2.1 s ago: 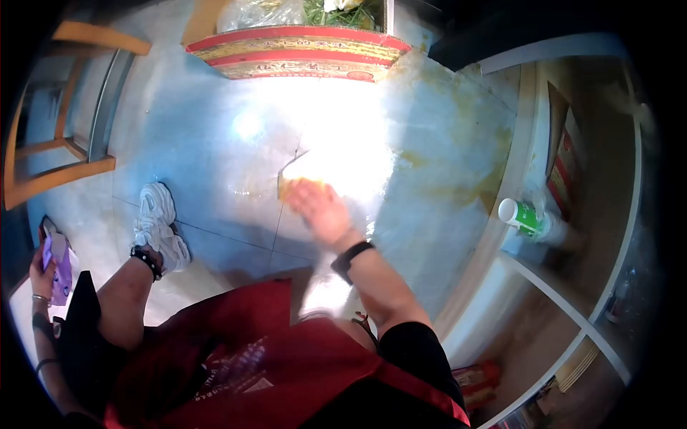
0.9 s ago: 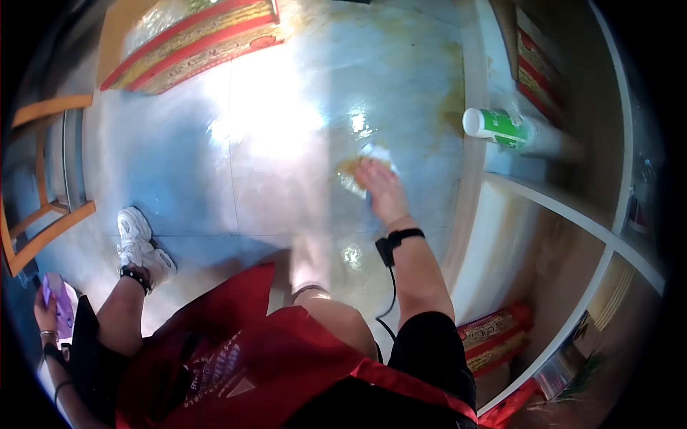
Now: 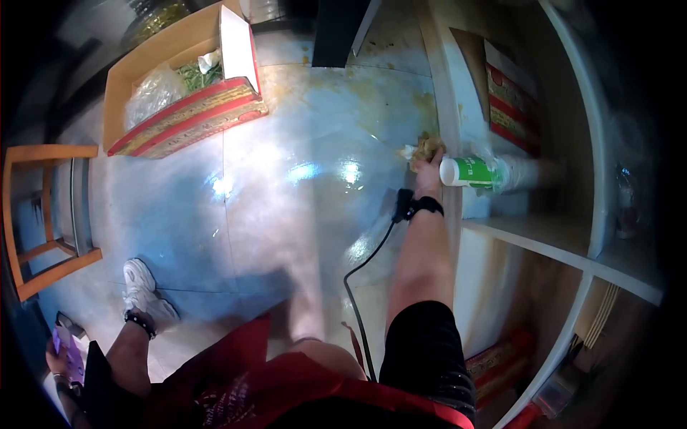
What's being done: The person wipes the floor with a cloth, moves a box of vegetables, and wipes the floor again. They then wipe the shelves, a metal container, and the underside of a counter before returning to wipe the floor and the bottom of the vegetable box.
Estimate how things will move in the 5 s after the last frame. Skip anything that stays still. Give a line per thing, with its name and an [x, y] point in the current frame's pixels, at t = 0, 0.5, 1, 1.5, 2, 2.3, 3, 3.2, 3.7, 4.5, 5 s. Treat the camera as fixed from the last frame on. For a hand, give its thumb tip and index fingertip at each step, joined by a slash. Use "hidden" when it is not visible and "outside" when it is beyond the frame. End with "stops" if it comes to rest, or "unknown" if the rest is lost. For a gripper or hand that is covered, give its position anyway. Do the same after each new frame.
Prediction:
purple tissue pack: [69, 354] [43, 301] [137, 200] [157, 122] [137, 86] [149, 109] [203, 87] [237, 115] [370, 188] [433, 174] [474, 150]
white tissue: hidden hidden hidden hidden hidden [147, 56] [496, 169] [486, 198] [469, 165] [471, 181] hidden
left hand: [60, 342]/[55, 331] [31, 292]/[28, 281] [100, 163]/[137, 155] [128, 68]/[191, 95] [113, 47]/[158, 55] [144, 74]/[173, 83] [198, 48]/[222, 47] [235, 78]/[252, 76] [383, 169]/[400, 151] [428, 172]/[438, 175] [494, 182]/[501, 171]
right hand: [417, 156]/[438, 145] [398, 160]/[412, 148] [250, 226]/[252, 189] [171, 151]/[178, 119] [149, 102]/[157, 102] [139, 75]/[156, 60] [533, 178]/[533, 157] [520, 215]/[526, 209] [478, 184]/[492, 168] [481, 205]/[480, 185] [470, 207]/[469, 205]

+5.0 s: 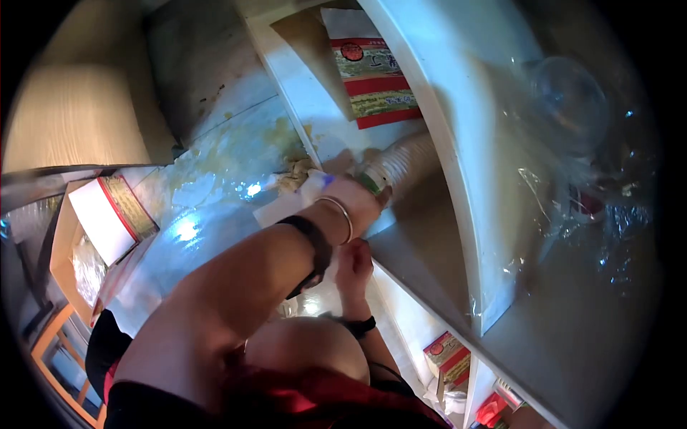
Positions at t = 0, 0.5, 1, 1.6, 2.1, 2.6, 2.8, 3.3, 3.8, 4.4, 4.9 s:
purple tissue pack: [323, 183] hidden hidden hidden [297, 190] [273, 150] [274, 165] [276, 198] [256, 188] [238, 193] [227, 213]
white tissue: hidden hidden hidden [346, 210] [345, 222] [343, 194] [342, 198] [344, 207] [379, 208] [326, 224] [349, 209]
stack of green and white paper cups: [391, 171] [392, 166] [390, 166] [371, 175] [369, 172] [372, 169] [365, 176] [370, 172] [359, 185] [367, 195] [396, 205]
clear plastic cup sleeve: [384, 168] [386, 166] [381, 166] [361, 172] [346, 162] [352, 163] [343, 168] [329, 159] [305, 155] [281, 158] [274, 178]
left hand: [361, 212]/[374, 185] [365, 204]/[378, 193] [360, 200]/[363, 194] [323, 181]/[329, 176] [320, 139]/[318, 138] [316, 178]/[321, 169] [304, 175]/[312, 168] [300, 148]/[302, 148] [270, 145]/[266, 139] [253, 146]/[256, 140] [217, 157]/[223, 148]
right hand: [347, 245]/[345, 242] [370, 207]/[378, 197] [376, 183]/[369, 182] [360, 202]/[359, 202] [368, 203]/[373, 197] [355, 179]/[360, 164] [362, 180]/[362, 166] [363, 184]/[360, 170] [397, 198]/[396, 195] [321, 192]/[331, 190] [362, 197]/[366, 180]

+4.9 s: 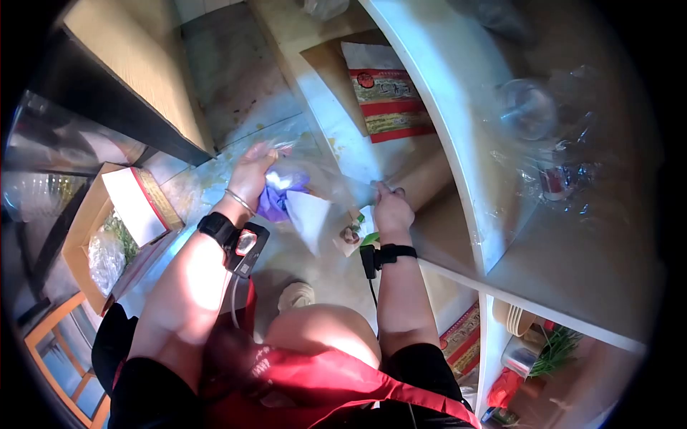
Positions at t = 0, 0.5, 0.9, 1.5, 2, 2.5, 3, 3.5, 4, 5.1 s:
purple tissue pack: [279, 195] [189, 246] [183, 292] [200, 291] [194, 292] [187, 302] [192, 298] [187, 289] [159, 278] [112, 347]
white tissue: [366, 206] [380, 197] [376, 147] [338, 123] [336, 129] [373, 161] [339, 114] [318, 81] [302, 87] [418, 136]
clear plastic cup sleeve: [317, 172] [224, 201] [190, 256] [203, 263] [193, 256] [190, 274] [195, 269] [188, 254] [146, 250] [117, 336]
left hand: [277, 149]/[281, 143] [184, 197]/[185, 201] [170, 248]/[173, 252] [187, 259]/[188, 259] [176, 259]/[178, 257] [170, 273]/[171, 271] [175, 271]/[175, 267] [167, 259]/[168, 259] [132, 253]/[132, 249] [99, 329]/[97, 327]
right hand: [377, 194]/[380, 181] [388, 192]/[397, 192] [387, 143]/[399, 138] [311, 140]/[326, 122] [326, 154]/[324, 127] [357, 165]/[363, 150] [332, 127]/[332, 106] [311, 98]/[306, 82] [300, 96]/[288, 87] [438, 168]/[441, 161]

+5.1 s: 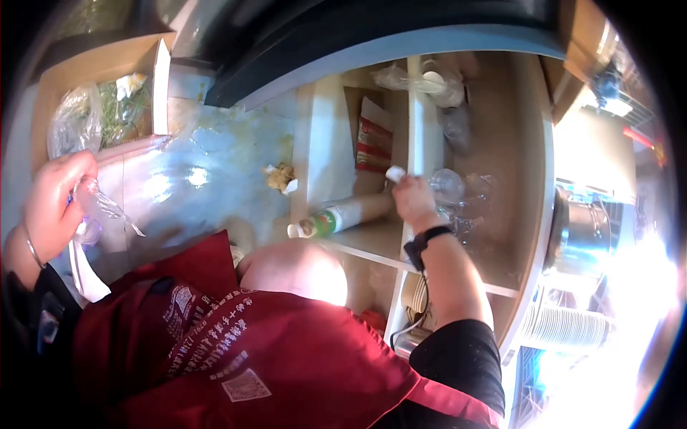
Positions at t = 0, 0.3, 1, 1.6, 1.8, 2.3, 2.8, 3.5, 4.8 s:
purple tissue pack: [84, 223] [79, 221] [77, 226] [74, 227] [76, 239] [78, 217] [75, 200] [67, 206] [67, 207]
white tissue: [396, 174] [391, 240] [535, 197] [535, 99] [529, 71] [543, 139] [556, 166] [550, 212] [570, 161]
clear plastic cup sleeve: [107, 209] [108, 190] [113, 200] [110, 197] [106, 206] [107, 187] [99, 176] stops
left hand: [80, 184]/[79, 180] [74, 178]/[80, 169] [86, 174]/[91, 165] [84, 173]/[86, 169] [84, 181]/[82, 179] [91, 162]/[89, 163] [88, 148]/[87, 150] [91, 148]/[92, 146] [94, 149]/[94, 146]
right hand: [401, 193]/[401, 190] [397, 254]/[397, 253] [541, 212]/[543, 201] [546, 113]/[540, 104] [546, 87]/[539, 79] [550, 162]/[546, 150] [553, 174]/[567, 172] [542, 220]/[553, 209] [556, 159]/[561, 153]

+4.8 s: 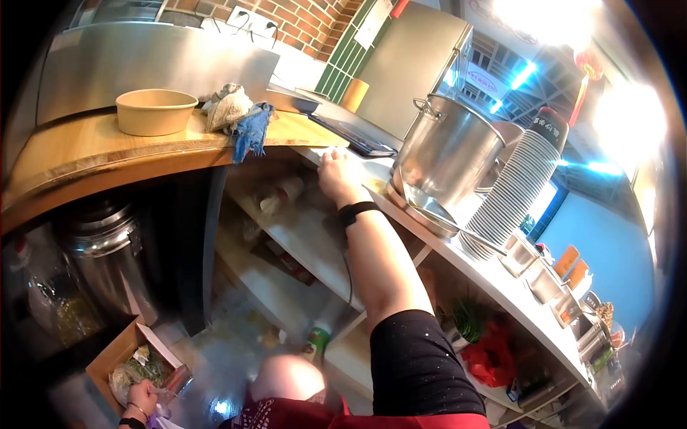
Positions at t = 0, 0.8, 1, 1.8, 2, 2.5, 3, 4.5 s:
white tissue: [331, 153] hidden hidden hidden hidden [377, 173] [370, 176] [370, 176]
steel pot lid with ladle: [423, 210] [423, 210] [423, 210] [423, 210] [423, 210] [423, 210] [423, 210] [395, 188]
right hand: [325, 167]/[328, 156] [318, 176]/[348, 159] [308, 169]/[328, 153] [333, 151]/[358, 158] [332, 162]/[359, 169] [331, 188]/[366, 167] [336, 202]/[345, 174] [417, 198]/[421, 190]

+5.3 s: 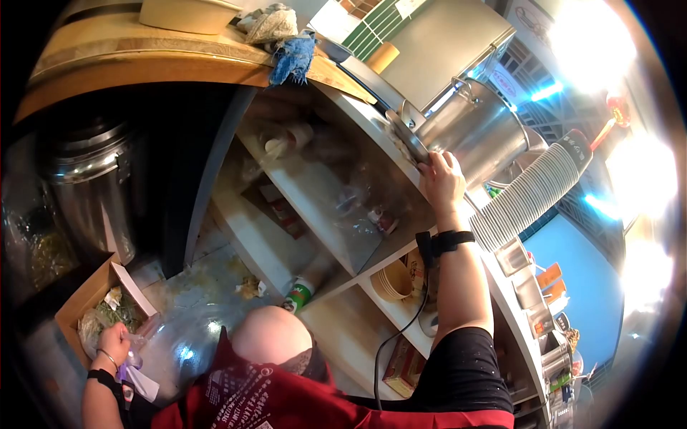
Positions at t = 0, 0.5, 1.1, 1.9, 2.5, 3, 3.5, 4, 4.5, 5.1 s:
white tissue: [399, 145] [399, 145] [399, 145] [399, 145] [390, 121] [390, 158] [423, 158] [417, 145] [410, 151] [433, 168]
steel pot lid with ladle: [410, 139] [412, 120] [367, 76] [351, 69] [345, 70] stops
right hand: [423, 161]/[430, 153] [426, 146]/[433, 137] [384, 95]/[390, 91] [381, 89]/[383, 86] [400, 131]/[398, 125] [398, 178]/[400, 180] [430, 181]/[427, 180] [431, 143]/[430, 141] [410, 150]/[405, 145] [422, 187]/[432, 175]

